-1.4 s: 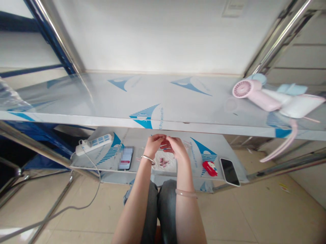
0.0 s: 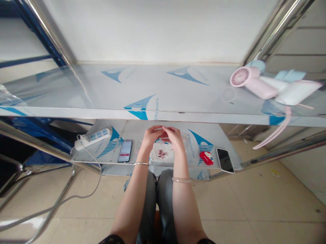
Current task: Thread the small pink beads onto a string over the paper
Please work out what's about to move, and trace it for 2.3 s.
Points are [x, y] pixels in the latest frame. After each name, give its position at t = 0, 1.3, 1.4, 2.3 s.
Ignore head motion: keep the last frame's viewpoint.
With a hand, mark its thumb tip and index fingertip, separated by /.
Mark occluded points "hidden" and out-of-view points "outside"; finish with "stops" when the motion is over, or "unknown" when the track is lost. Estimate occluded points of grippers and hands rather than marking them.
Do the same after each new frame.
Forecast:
left hand: [165, 130]/[163, 128] [163, 129]/[162, 134] [161, 130]/[161, 135] [158, 134]/[161, 134]

